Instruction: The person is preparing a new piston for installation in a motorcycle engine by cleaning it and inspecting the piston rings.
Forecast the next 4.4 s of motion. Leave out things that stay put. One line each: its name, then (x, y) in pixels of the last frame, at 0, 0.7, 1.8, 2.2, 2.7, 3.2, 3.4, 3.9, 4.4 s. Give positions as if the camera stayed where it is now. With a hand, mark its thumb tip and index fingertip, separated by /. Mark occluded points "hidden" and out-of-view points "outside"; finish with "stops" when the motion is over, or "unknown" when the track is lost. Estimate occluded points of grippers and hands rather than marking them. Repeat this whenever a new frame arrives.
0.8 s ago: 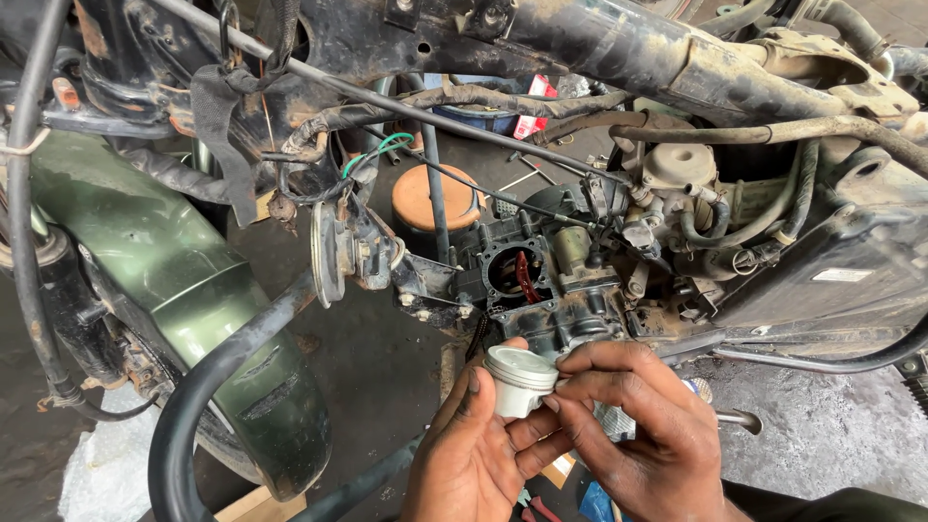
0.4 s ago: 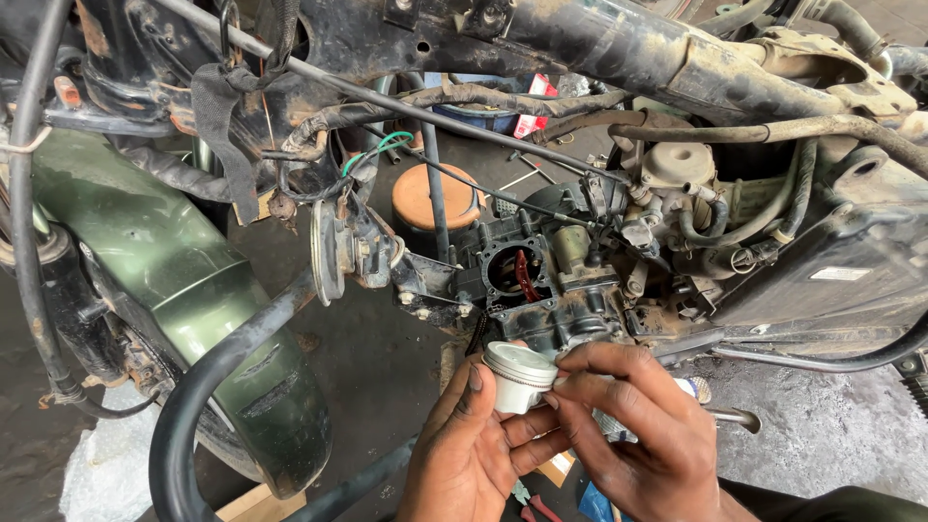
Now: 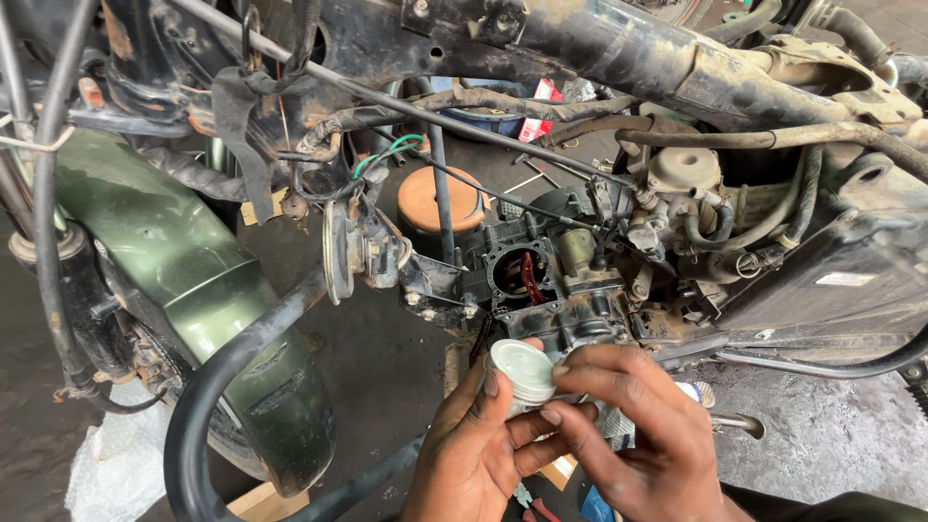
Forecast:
silver piston with rings: (521, 377) (516, 385) (553, 403) (548, 404) (552, 409) (559, 418) (538, 417) (542, 411) (559, 424)
left hand: (487, 370)/(528, 349) (487, 384)/(509, 339) (545, 438)/(528, 340) (544, 432)/(535, 357) (548, 439)/(538, 366) (546, 443)/(526, 346) (539, 425)/(518, 347) (550, 446)/(512, 345) (558, 463)/(548, 385)
right hand: (549, 412)/(561, 381) (554, 429)/(551, 398) (573, 455)/(557, 375) (570, 449)/(547, 382) (577, 451)/(556, 390) (571, 464)/(567, 396) (560, 459)/(556, 393) (580, 453)/(556, 344) (581, 458)/(552, 376)

